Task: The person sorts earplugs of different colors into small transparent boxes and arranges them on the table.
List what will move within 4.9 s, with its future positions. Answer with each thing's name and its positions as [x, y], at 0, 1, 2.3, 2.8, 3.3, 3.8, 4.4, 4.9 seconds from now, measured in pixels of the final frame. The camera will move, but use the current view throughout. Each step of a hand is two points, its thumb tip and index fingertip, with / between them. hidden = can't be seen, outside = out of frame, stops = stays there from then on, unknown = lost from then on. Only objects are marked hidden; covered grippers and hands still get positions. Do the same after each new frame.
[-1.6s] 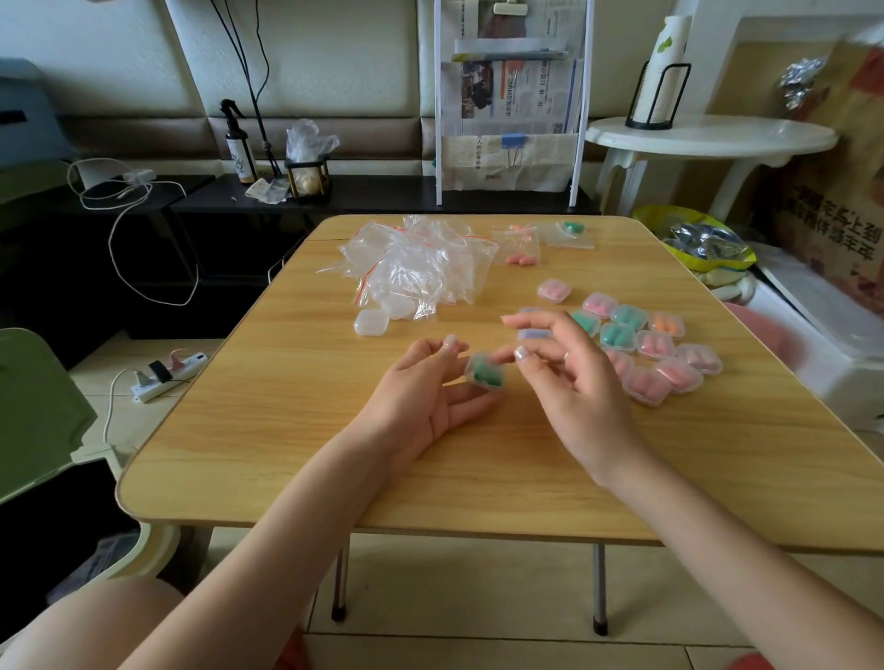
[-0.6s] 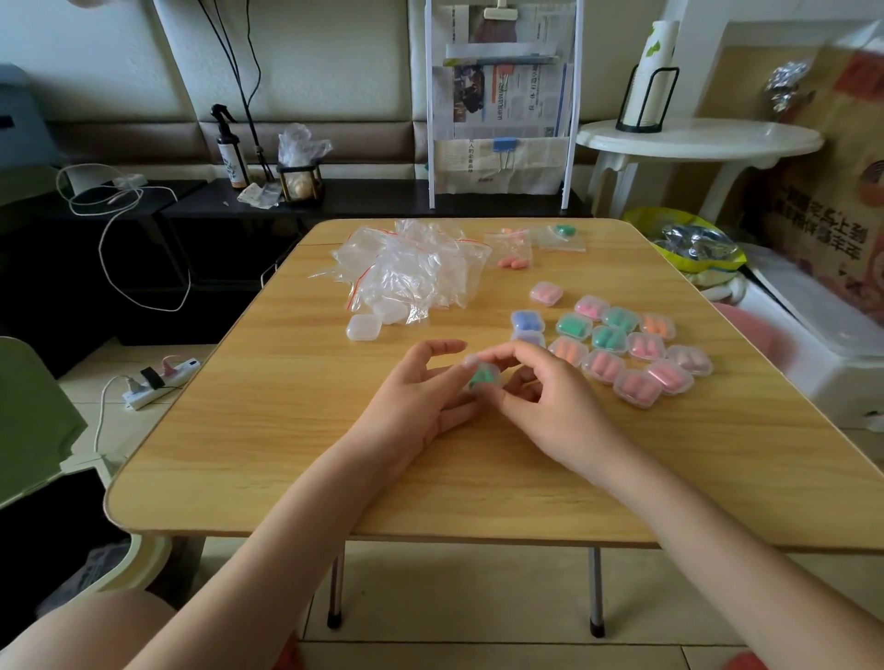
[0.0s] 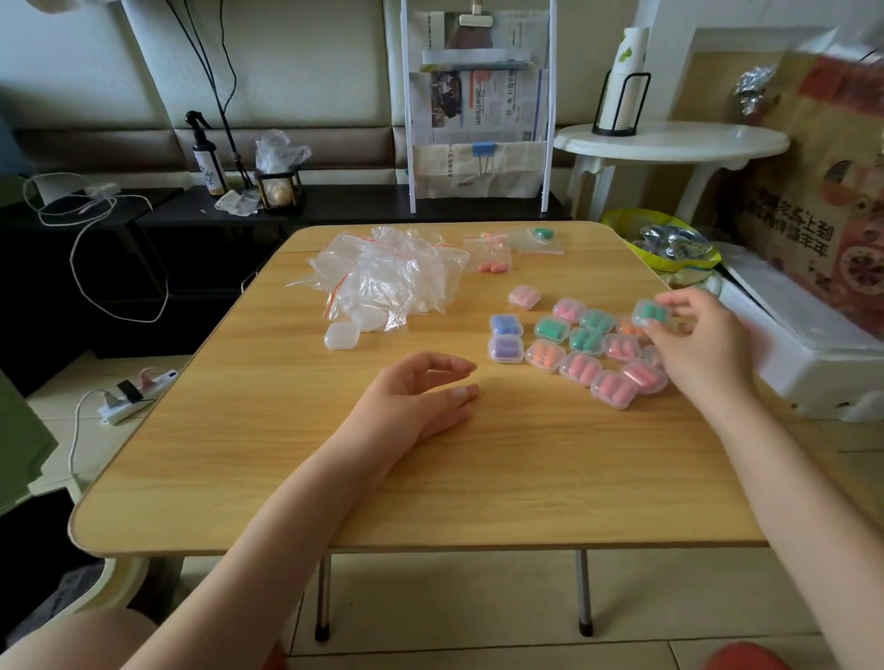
clear box with green earplugs: [651, 315] [643, 332] [650, 338] stops
small clear empty box: [341, 336] [341, 336] [361, 316] [383, 340] [392, 345] [402, 352] stops
small clear empty box: [369, 318] [369, 318] [353, 302] hidden hidden hidden hidden [360, 347]
clear zip bag for pink earplugs: [490, 257] [490, 257] [490, 257] [480, 254] [481, 249] [495, 306] [474, 316] [459, 320]
pair of pink earplugs: [492, 268] [492, 268] [492, 268] [488, 264] [485, 259] [503, 328] [483, 343] [439, 371]
bunch of empty clear zip bags: [387, 275] [387, 275] [365, 252] [388, 252] stops
left hand: [471, 393]/[473, 376] [392, 361]/[410, 354] [382, 322]/[359, 278] [421, 358]/[410, 335] [445, 339]/[438, 330] [419, 288]/[407, 318] [451, 282]/[452, 308] [446, 315]/[453, 324]
right hand: [645, 322]/[656, 300] [635, 323]/[631, 318] [426, 241]/[415, 236] [499, 258]/[490, 262] [484, 261]/[468, 254] [505, 338]/[492, 316] [473, 349]/[475, 325] [499, 307]/[494, 310]

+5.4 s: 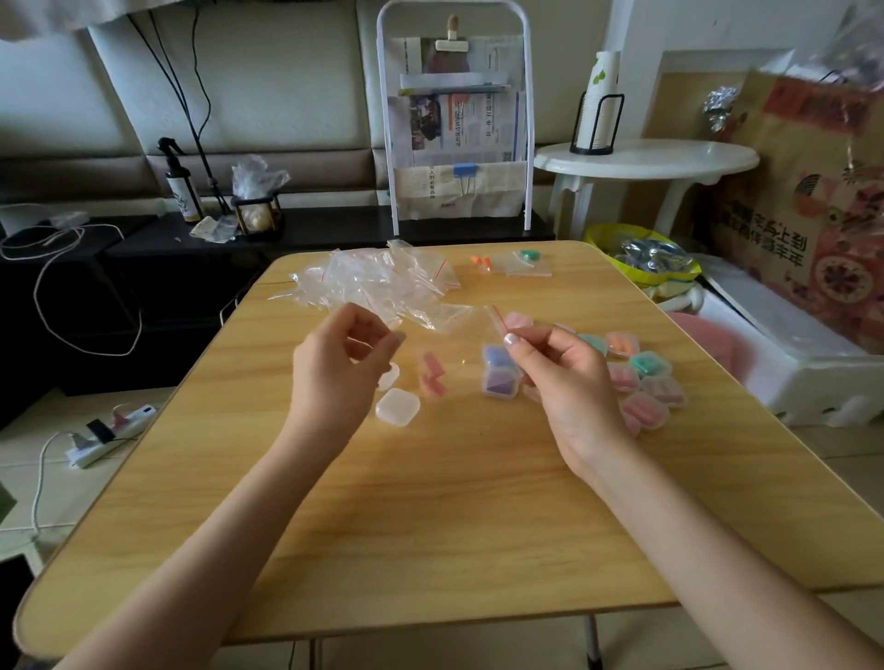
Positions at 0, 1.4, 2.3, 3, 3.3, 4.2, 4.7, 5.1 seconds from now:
clear zip bag for pink earplugs: [463, 352] [472, 375] [473, 374] [470, 365] [453, 363] [472, 370] [477, 369] [479, 368]
pair of pink earplugs: [432, 374] hidden hidden hidden [441, 371] [458, 361] [458, 363] [471, 361]
left hand: [400, 333]/[385, 338] [481, 356]/[462, 390] [465, 360]/[456, 403] [465, 357]/[442, 391] [493, 382]/[465, 402] [450, 357]/[429, 345] [425, 346]/[406, 341] [459, 357]/[462, 357]
right hand: [506, 338]/[505, 334] [466, 369]/[476, 393] [473, 364]/[475, 391] [476, 378]/[465, 386] [476, 374]/[459, 356] [463, 370]/[450, 334] [450, 369]/[458, 361] [477, 361]/[458, 356]

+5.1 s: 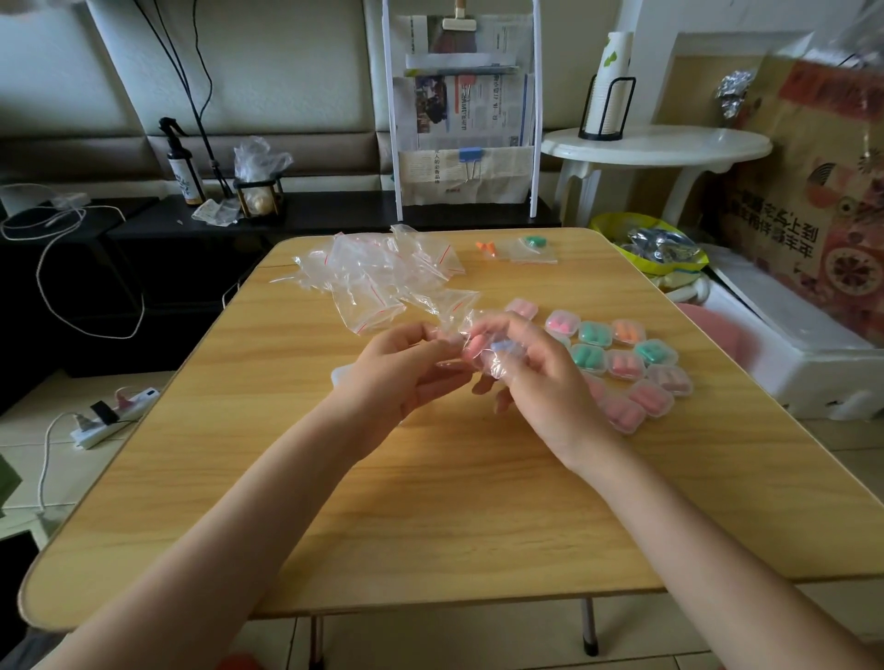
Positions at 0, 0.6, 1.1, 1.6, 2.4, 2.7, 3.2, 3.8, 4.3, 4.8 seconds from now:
small clear hinged box: [381, 357] [381, 357] [381, 357] [381, 357] [381, 357] [379, 359] [450, 372] [456, 363] [456, 365] [443, 360]
clear zip bag for pink earplugs: [483, 351] [480, 352] [457, 350] [360, 303] stops
pair of pink earplugs: [475, 345] [474, 345] [474, 351] [495, 337] [502, 354] [492, 366] hidden hidden hidden [504, 391]
left hand: [463, 341]/[466, 341] [445, 332]/[426, 336] [430, 329]/[414, 338] [335, 309]/[335, 299] [402, 353]/[395, 331] [387, 360]/[399, 339] [457, 398]/[464, 329] [460, 381]/[460, 339] [466, 376]/[461, 329] [447, 339]/[466, 367]
right hand: [482, 345]/[462, 339] [475, 350]/[468, 312] [480, 358]/[477, 343] [493, 337]/[497, 338] [495, 362]/[473, 336] [483, 373]/[469, 366] [463, 333]/[475, 376] [448, 351]/[443, 361] [460, 348]/[484, 373] [454, 371]/[456, 360]

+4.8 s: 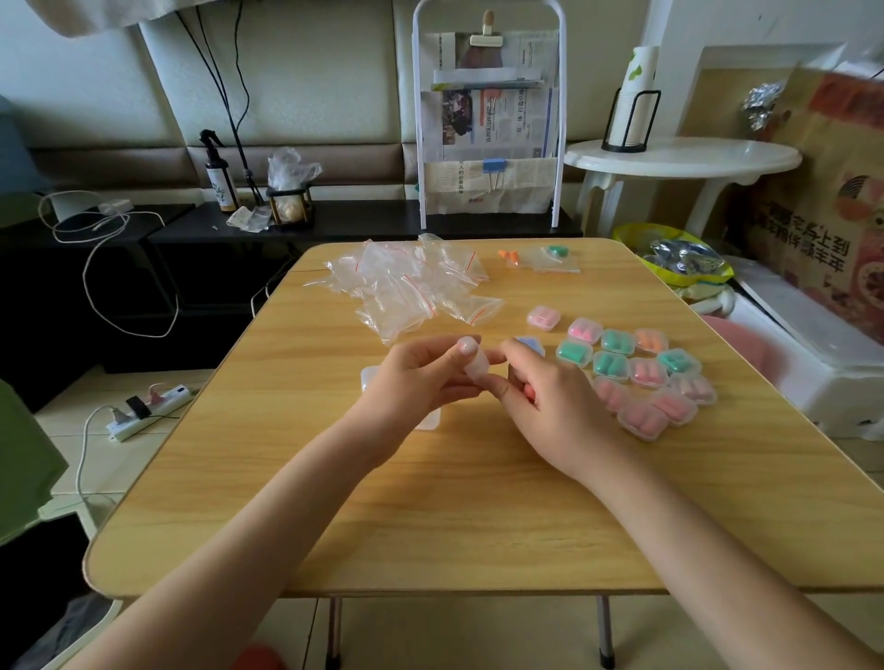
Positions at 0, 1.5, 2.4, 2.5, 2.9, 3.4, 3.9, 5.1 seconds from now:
small clear hinged box: [474, 359] [482, 371] [477, 360] [482, 362] [482, 355] [492, 350] [478, 350] [479, 365]
pair of pink earplugs: [529, 392] hidden [538, 346] [535, 344] [501, 355] [501, 362] [478, 363] [478, 370]
left hand: [476, 340]/[492, 369] [480, 380]/[498, 354] [484, 381]/[478, 344] [488, 385]/[482, 346] [492, 381]/[485, 345] [492, 378]/[488, 342] [477, 370]/[478, 346] [453, 351]/[463, 345]
right hand: [482, 371]/[483, 362] [508, 347]/[481, 334] [523, 345]/[515, 337] [522, 346]/[508, 336] [490, 362]/[493, 354] [484, 366]/[485, 363] [495, 354]/[501, 346] [501, 341]/[486, 346]

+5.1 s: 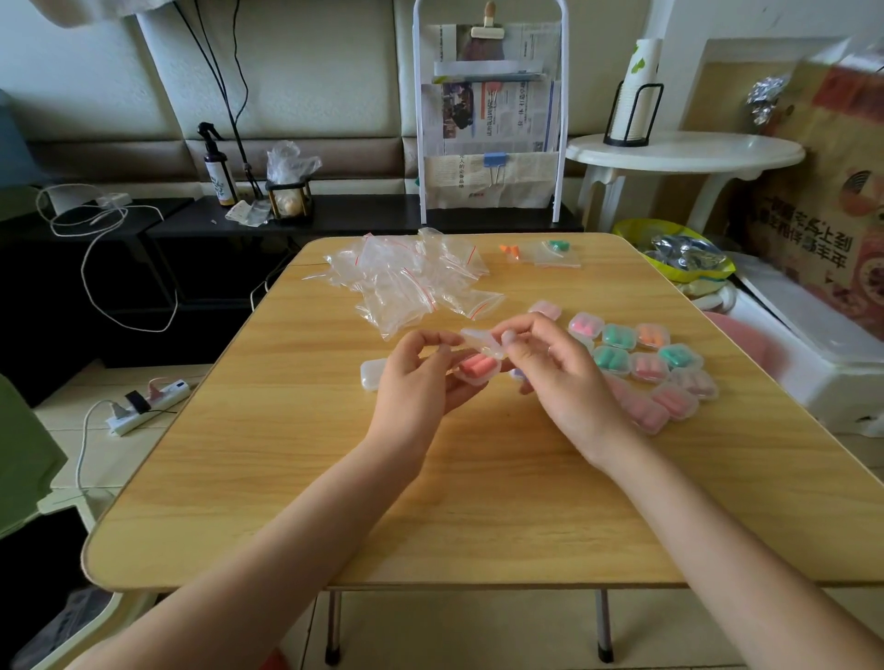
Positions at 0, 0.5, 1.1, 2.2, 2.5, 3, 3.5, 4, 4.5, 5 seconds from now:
small clear hinged box: [479, 359] [491, 354] [559, 324] [545, 340] stops
pair of pink earplugs: [478, 365] [491, 355] [556, 324] [545, 340] stops
clear zip bag with green earplugs: [557, 253] [557, 253] [557, 253] [557, 253] [557, 253] [553, 255] [549, 256] [512, 331] [495, 366] [504, 372]
clear zip bag with orange earplugs: [518, 251] [518, 251] [518, 251] [518, 251] [518, 251] [525, 257] [548, 265] stops
left hand: [453, 345]/[463, 340] [470, 340]/[486, 345] [495, 393]/[492, 343] [500, 370]/[499, 329] [448, 355]/[443, 331] [465, 360]/[460, 377] [470, 337]/[464, 359] [515, 428]/[502, 389] [489, 360]/[483, 377] [494, 368]/[492, 390]
right hand: [501, 335]/[486, 341] [484, 346]/[483, 345] [552, 330]/[547, 314] [553, 292]/[533, 273] [553, 265]/[541, 237] [557, 266]/[552, 271] [564, 226]/[555, 223] [533, 329]/[530, 328] [484, 381]/[501, 396] [502, 373]/[511, 389]

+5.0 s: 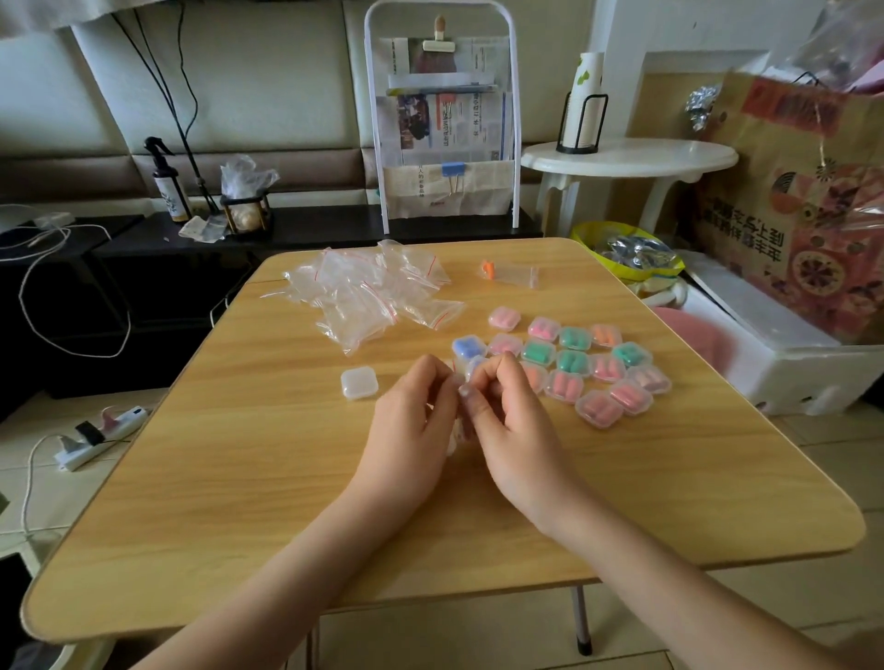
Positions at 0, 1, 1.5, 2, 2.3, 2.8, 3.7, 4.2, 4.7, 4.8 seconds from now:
clear zip bag with green earplugs: [463, 381] [471, 381] [465, 383] [470, 387] [467, 392] [471, 362] [464, 381] stops
left hand: [453, 379]/[452, 400] [476, 376]/[466, 408] [462, 379]/[449, 417] [445, 387]/[433, 408] [443, 375]/[428, 407] [479, 389]/[460, 416] [426, 365]/[411, 360] [425, 361]/[401, 367] [437, 368]/[408, 362] [433, 369]/[403, 365]
right hand: [460, 383]/[470, 398] [470, 386]/[473, 391] [469, 379]/[467, 411] [474, 395]/[489, 407] [484, 393]/[467, 385] [493, 391]/[477, 399] [483, 397]/[447, 357] [450, 399]/[452, 358] [459, 398]/[471, 366] [455, 403]/[463, 376]

